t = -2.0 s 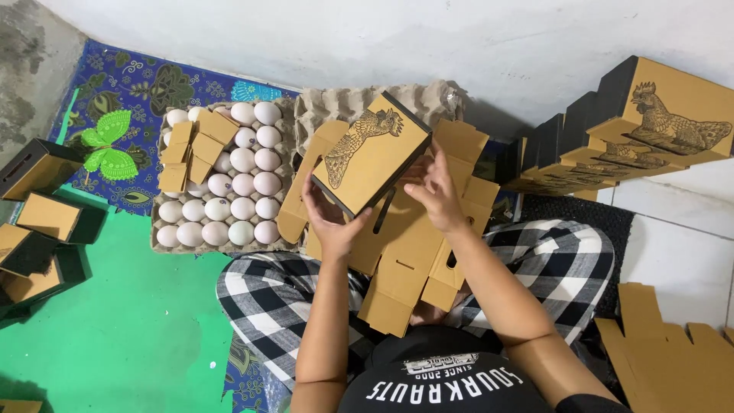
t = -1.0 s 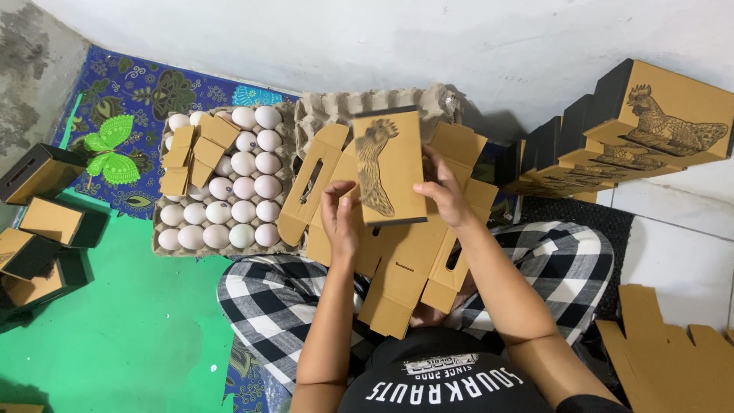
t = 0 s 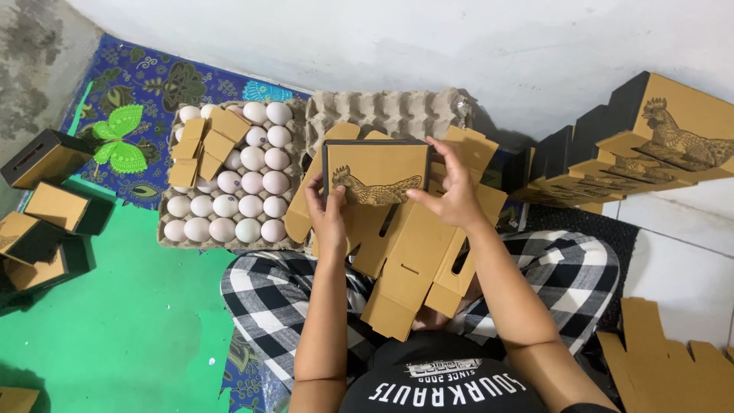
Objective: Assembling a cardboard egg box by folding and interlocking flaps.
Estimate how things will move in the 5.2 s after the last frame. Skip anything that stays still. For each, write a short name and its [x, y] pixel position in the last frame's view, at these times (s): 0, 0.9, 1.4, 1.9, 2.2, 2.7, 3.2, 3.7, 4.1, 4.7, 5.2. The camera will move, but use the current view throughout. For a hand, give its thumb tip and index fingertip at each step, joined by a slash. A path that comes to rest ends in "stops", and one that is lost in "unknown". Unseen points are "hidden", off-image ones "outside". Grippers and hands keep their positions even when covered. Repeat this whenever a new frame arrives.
assembled egg box with chicken print: [376, 172] [243, 188] stops
flat die-cut cardboard box blank: [401, 226] [401, 226] [401, 226] [392, 216] [395, 216] [402, 203] [395, 160] [393, 155] [387, 160] [387, 164] [391, 164]
left hand: [343, 185]/[326, 174] [229, 217]/[215, 221] [220, 216]/[198, 225] [320, 208]/[285, 200] [310, 214]/[283, 205] [310, 190]/[297, 167] [328, 102]/[299, 64] [397, 178]/[385, 149] [392, 185]/[363, 158] [381, 195]/[347, 166] [385, 206]/[367, 182]
right hand: [405, 194]/[427, 137] [280, 175]/[273, 144] [283, 173]/[274, 144] [399, 154]/[399, 133] [461, 150]/[484, 115] [488, 160]/[498, 141] [488, 175]/[500, 163] [402, 165]/[396, 139] [395, 187]/[411, 146] [399, 188]/[424, 151] [391, 211]/[413, 164]

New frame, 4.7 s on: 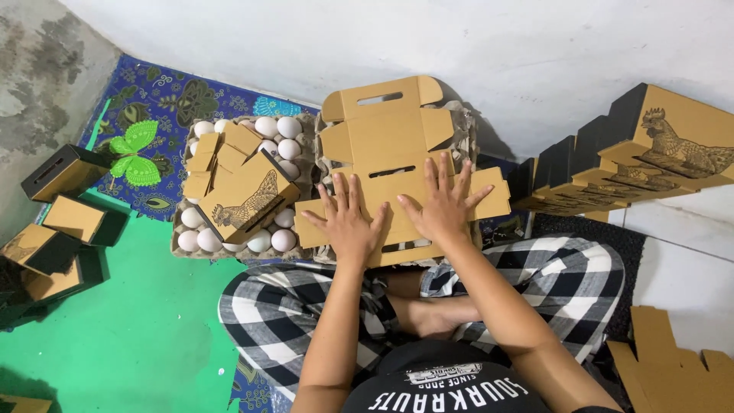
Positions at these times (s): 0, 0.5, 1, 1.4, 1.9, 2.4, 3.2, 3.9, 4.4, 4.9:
left hand: [387, 204]/[353, 176] [391, 216]/[373, 192] [379, 285]/[380, 218] [370, 237]/[370, 219] [375, 220]/[377, 199] [399, 220]/[397, 188] [358, 217]/[351, 190] [406, 226]/[398, 196] [370, 228]/[341, 200] [396, 229]/[374, 195]
right hand: [404, 198]/[429, 162] [397, 220]/[418, 175] [438, 275]/[424, 223] [437, 228]/[442, 229] [426, 207]/[434, 208] [391, 216]/[394, 189] [415, 206]/[429, 176] [378, 241]/[387, 196] [429, 219]/[458, 183] [393, 237]/[405, 193]

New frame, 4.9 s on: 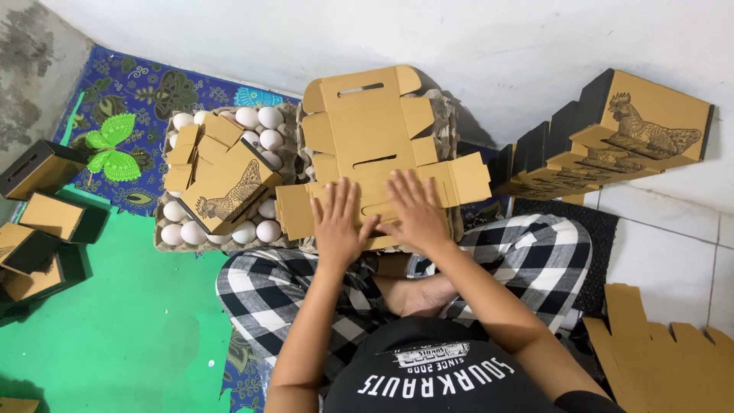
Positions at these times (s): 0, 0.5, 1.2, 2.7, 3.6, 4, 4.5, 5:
left hand: [378, 217]/[355, 184] [342, 231]/[337, 222] [334, 183]/[315, 168] [377, 190]/[365, 159] [420, 204]/[404, 168] [357, 200]/[334, 178] [379, 202]/[364, 173] [378, 206]/[366, 173]
right hand: [376, 225]/[387, 181] [437, 208]/[445, 210] [430, 160]/[449, 142] [374, 188]/[395, 150] [411, 179]/[442, 151] [411, 179]/[441, 150] [412, 179]/[442, 149] [356, 224]/[368, 177]

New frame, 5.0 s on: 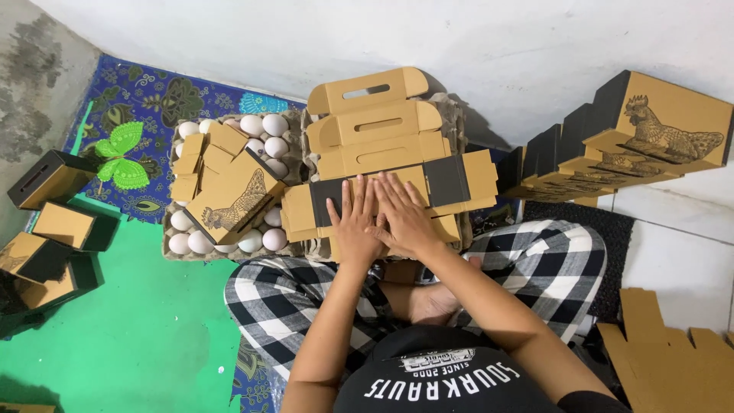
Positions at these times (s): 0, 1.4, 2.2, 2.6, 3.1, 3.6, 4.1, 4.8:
flat die-cut cardboard box blank: [384, 164] [379, 166] [379, 166] [380, 166] [381, 169] [384, 197] stops
left hand: [385, 212]/[372, 180] [326, 219]/[332, 218] [400, 215]/[374, 180] [402, 215]/[375, 178] [401, 214]/[375, 179] [414, 196]/[413, 185] [408, 179]/[401, 151] [356, 180]/[336, 159]
right hand: [363, 231]/[374, 183] [452, 182]/[460, 189] [433, 153]/[439, 125] [407, 139]/[432, 97] [424, 128]/[440, 114] [449, 160]/[436, 164] [407, 167]/[403, 142] [377, 182]/[384, 150]

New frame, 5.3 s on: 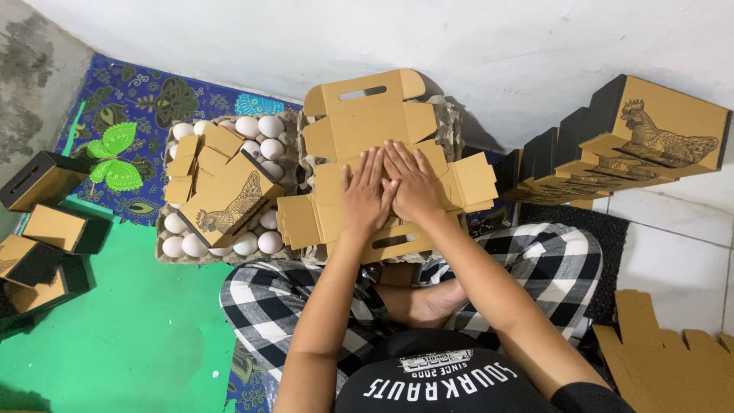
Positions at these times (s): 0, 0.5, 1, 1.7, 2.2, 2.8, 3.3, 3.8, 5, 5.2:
flat die-cut cardboard box blank: [385, 198] [390, 198] [393, 214] [385, 198] [390, 202] [391, 202] [391, 196] [390, 201] [391, 198] [391, 195]
left hand: [399, 179]/[381, 152] [392, 226]/[350, 157] [365, 219]/[347, 163] [368, 147]/[360, 123] [364, 152]/[362, 128] [402, 141]/[381, 115] [374, 158]/[348, 132] [410, 149]/[388, 117] [372, 161]/[343, 131] [372, 159]/[342, 132]
right hand: [384, 183]/[382, 154] [417, 172]/[451, 138] [413, 192]/[411, 157] [389, 133]/[396, 114] [353, 157]/[358, 125] [394, 143]/[399, 112] [391, 140]/[399, 111] [394, 146]/[399, 112] [382, 144]/[400, 113] [413, 141]/[431, 112]

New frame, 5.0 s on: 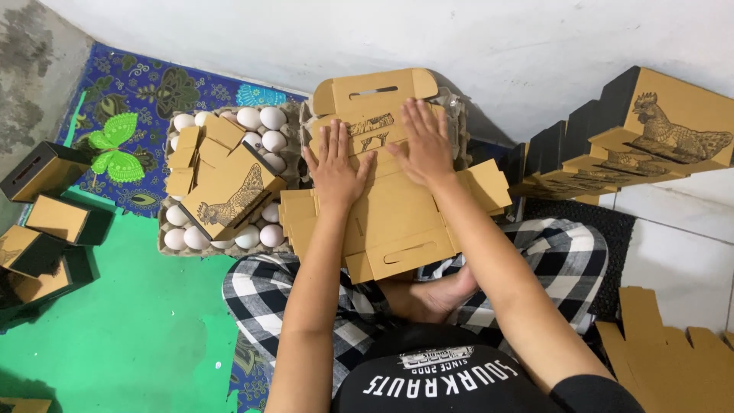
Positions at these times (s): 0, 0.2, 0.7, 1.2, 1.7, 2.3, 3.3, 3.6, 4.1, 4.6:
flat die-cut cardboard box blank: [392, 193] [392, 189] [396, 195] [364, 154] [361, 177] [358, 173] [343, 181] stops
left hand: [373, 154]/[344, 124] [373, 153]/[343, 125] [332, 134]/[324, 135] [263, 169]/[262, 179] [295, 220]/[250, 197] [431, 228]/[415, 157] [414, 192]/[394, 172] [416, 196]/[396, 171] [413, 203]/[398, 172] [410, 191]/[396, 170]
right hand: [384, 138]/[402, 105] [415, 134]/[434, 104] [480, 173]/[505, 137] [455, 192]/[474, 158] [447, 155]/[454, 138] [451, 209]/[446, 170] [414, 200]/[435, 165] [425, 196]/[435, 164] [420, 195]/[435, 165] [445, 161]/[432, 163]

